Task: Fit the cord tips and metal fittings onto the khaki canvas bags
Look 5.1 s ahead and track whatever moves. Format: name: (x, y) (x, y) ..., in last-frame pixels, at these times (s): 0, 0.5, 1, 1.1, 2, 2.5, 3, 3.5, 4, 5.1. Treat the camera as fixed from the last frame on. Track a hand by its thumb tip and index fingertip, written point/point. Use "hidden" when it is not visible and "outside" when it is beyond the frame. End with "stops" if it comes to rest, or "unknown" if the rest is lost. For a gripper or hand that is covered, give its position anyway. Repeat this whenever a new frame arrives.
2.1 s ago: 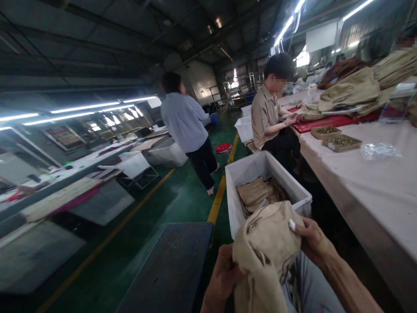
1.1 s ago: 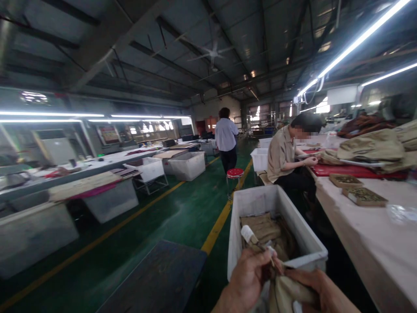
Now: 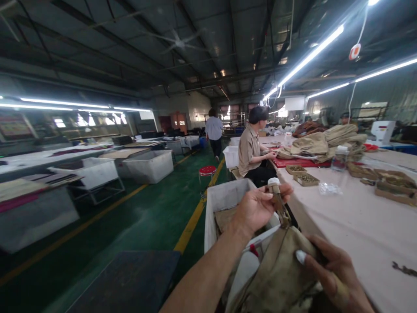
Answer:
khaki canvas bag with white-wrapped handle: (283, 274) (297, 237) (300, 242) (301, 242) (338, 290) (337, 270) (314, 233) (314, 215) (293, 200) (277, 252)
left hand: (273, 198)/(285, 186) (294, 176)/(294, 161) (309, 180)/(306, 167) (304, 175)/(304, 167) (293, 211)/(292, 200) (294, 177)/(299, 173) (297, 171)/(299, 165) (299, 167)/(299, 162) (291, 166)/(294, 162) (269, 208)/(270, 201)
right hand: (303, 256)/(300, 236) (327, 229)/(314, 216) (308, 202)/(299, 199) (309, 201)/(299, 198) (349, 226)/(342, 246) (338, 224)/(339, 207) (326, 205)/(323, 193) (322, 192)/(317, 185) (312, 191)/(308, 184) (297, 231)/(298, 219)

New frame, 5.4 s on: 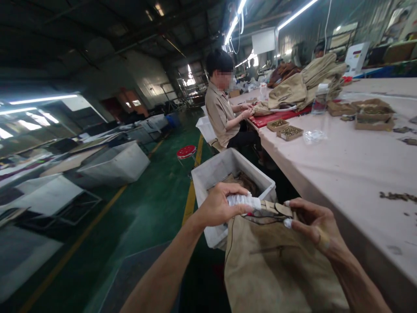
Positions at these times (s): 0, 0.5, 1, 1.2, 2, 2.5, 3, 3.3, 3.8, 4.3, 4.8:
khaki canvas bag with white-wrapped handle: (277, 265) (277, 265) (282, 265) (284, 266) (281, 265) (286, 271) (281, 270) (275, 256) (253, 240) (252, 301) (271, 311)
left hand: (254, 210)/(251, 198) (253, 220)/(253, 207) (274, 226)/(268, 222) (271, 224)/(269, 208) (266, 214)/(263, 220) (272, 216)/(268, 221) (262, 222)/(263, 208) (235, 187)/(246, 176) (229, 161)/(224, 157) (250, 175)/(253, 163) (242, 198)/(267, 190)
right hand: (291, 222)/(289, 207) (284, 221)/(284, 211) (280, 226)/(278, 212) (282, 225)/(279, 212) (278, 222)/(271, 216) (286, 232)/(280, 216) (284, 233)/(277, 215) (286, 207)/(279, 195) (279, 198)/(272, 179) (275, 202)/(269, 187) (281, 230)/(271, 219)

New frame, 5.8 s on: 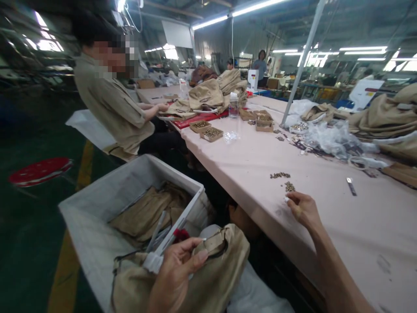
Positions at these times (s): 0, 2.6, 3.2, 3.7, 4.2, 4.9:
khaki canvas bag with white-wrapped handle: (195, 274) (182, 275) (171, 300) (169, 299) (167, 298) outside
left hand: (210, 252)/(213, 244) (202, 268)/(204, 265) (206, 271)/(207, 269) unknown
right hand: (286, 200)/(284, 197) (260, 186)/(265, 189) unknown

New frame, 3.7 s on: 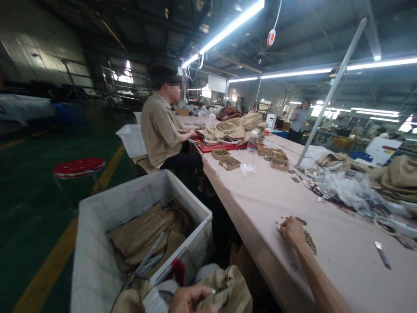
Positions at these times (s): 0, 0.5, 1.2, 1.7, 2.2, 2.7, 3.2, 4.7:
small metal rivet post: hidden hidden outside outside outside outside (225, 309) hidden

